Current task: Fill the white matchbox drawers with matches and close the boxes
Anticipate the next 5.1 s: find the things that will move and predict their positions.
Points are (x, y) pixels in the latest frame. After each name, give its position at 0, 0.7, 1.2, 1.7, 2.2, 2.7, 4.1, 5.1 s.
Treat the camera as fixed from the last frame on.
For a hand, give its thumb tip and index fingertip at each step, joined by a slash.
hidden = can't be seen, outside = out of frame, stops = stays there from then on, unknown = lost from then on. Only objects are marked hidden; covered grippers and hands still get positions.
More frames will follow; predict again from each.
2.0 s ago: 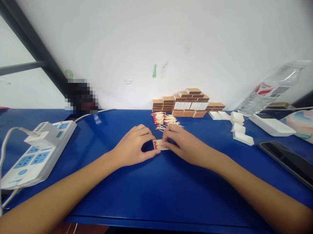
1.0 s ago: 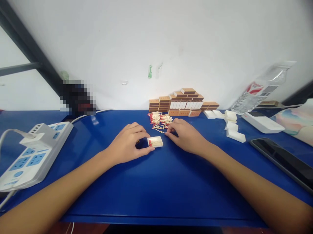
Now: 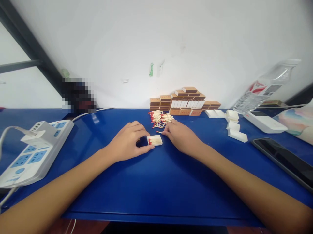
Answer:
white matchbox drawer: (155, 140) (156, 143) (156, 138) (157, 142) (158, 145) (159, 144) (159, 145) (161, 146)
red-tipped match: hidden hidden hidden hidden (177, 124) (175, 124) (157, 142) hidden
left hand: (154, 147)/(152, 141) (155, 149)/(153, 142) (156, 147)/(154, 139) (155, 150)/(154, 141) (157, 152)/(154, 144) (157, 151)/(156, 142) (157, 153)/(154, 144) (159, 153)/(158, 144)
right hand: (164, 131)/(166, 134) (160, 140)/(160, 143) (179, 126)/(179, 127) (174, 128)/(177, 131) (160, 144)/(162, 146) (177, 124)/(178, 124) (160, 143)/(162, 146) (177, 119)/(179, 122)

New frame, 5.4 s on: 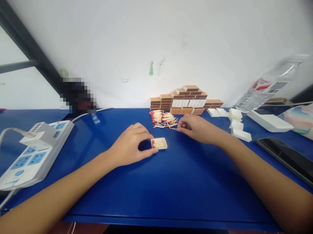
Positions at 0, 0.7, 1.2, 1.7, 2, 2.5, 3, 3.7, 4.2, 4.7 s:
small bunch of matches: hidden hidden hidden (173, 127) (175, 130) (177, 130) (178, 129) (177, 130) (178, 131) (170, 134)
right hand: (178, 128)/(180, 130) (170, 128)/(171, 131) (172, 126)/(169, 127) (177, 123)/(177, 124) (177, 126)/(177, 127) (177, 128)/(180, 130) (182, 127)/(186, 129) (181, 128)/(184, 130) (176, 133)/(182, 131) (171, 133)/(177, 136)

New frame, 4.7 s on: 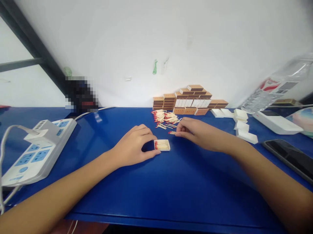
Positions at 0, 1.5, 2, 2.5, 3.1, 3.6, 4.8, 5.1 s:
red-tipped match: hidden hidden (177, 126) (163, 137) hidden hidden hidden hidden
red-tipped match: hidden hidden hidden (162, 127) (163, 126) (162, 126) (160, 140) hidden
left hand: (160, 152)/(159, 143) (161, 153)/(160, 144) (160, 152)/(159, 142) (160, 152)/(158, 142) (164, 156)/(163, 146) (163, 153)/(160, 143) (160, 150)/(157, 142) (160, 151)/(158, 142)
right hand: (175, 132)/(180, 135) (168, 137)/(168, 139) (182, 124)/(183, 125) (170, 136)/(172, 140) (164, 128)/(167, 127) (163, 127)/(166, 127) (163, 142)/(167, 146) (163, 143)/(167, 146)

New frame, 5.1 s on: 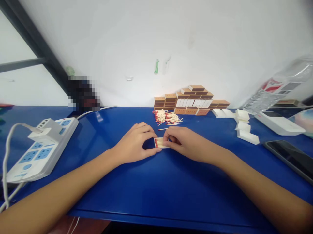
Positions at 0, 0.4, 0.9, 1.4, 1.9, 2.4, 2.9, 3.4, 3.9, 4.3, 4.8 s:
white matchbox drawer: (162, 143) (161, 140) (160, 142) (161, 141) (160, 141) (162, 137) (163, 137) (162, 134) (165, 130) hidden hidden
brown matchbox sleeve: hidden hidden hidden hidden (136, 138) (146, 137) (146, 136) (147, 135) (152, 131) (157, 128) (156, 94)
left hand: (160, 150)/(159, 141) (159, 147)/(158, 138) (159, 150)/(159, 140) (159, 150)/(158, 140) (139, 144)/(133, 137) (147, 144)/(149, 134) (148, 142)/(151, 132) (148, 144)/(152, 132) (148, 141)/(151, 127) (158, 138)/(155, 124) (156, 100)/(154, 93)
right hand: (163, 142)/(168, 146) (179, 122)/(182, 124) (173, 127)/(172, 128) (165, 133)/(166, 136) (166, 145)/(168, 140) (169, 143)/(168, 135) (170, 142)/(167, 132) (168, 140)/(168, 133) (168, 136)/(170, 129) (160, 134)/(156, 131) (181, 117)/(176, 112)

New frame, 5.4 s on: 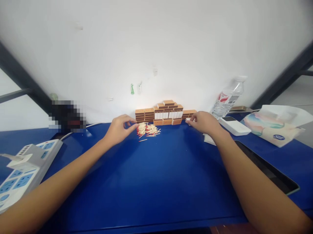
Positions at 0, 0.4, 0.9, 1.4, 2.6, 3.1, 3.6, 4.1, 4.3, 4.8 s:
white matchbox drawer: (189, 121) (188, 122) (148, 147) (142, 154) stops
bunch of red-tipped matches: hidden hidden hidden (150, 128) (151, 129) (150, 130) (140, 151) (142, 154) stops
left hand: (138, 125)/(137, 124) (132, 149)/(133, 146) (139, 158)/(138, 144) (139, 161)/(137, 155) (139, 160)/(137, 154) (139, 160)/(137, 155) (140, 161)/(135, 157) (138, 160)/(139, 155) stops
right hand: (188, 121)/(193, 122) (185, 123)/(191, 124) (154, 149)/(157, 151) (152, 127)/(152, 127) (152, 130)/(157, 131) (150, 132)/(158, 133) (139, 155)/(148, 156) (144, 154)/(147, 156) (146, 157)/(147, 155) (147, 153)/(146, 156)

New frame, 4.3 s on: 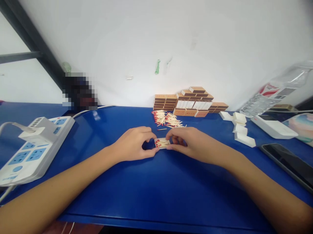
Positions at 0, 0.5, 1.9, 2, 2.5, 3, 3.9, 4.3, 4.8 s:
right hand: (168, 146)/(168, 144) (169, 142)/(167, 145) (170, 144)/(170, 147) (170, 144)/(169, 146) (167, 147)/(172, 151) (163, 147)/(169, 151) (166, 144)/(166, 150) (181, 123)/(181, 127) (182, 124)/(182, 127)

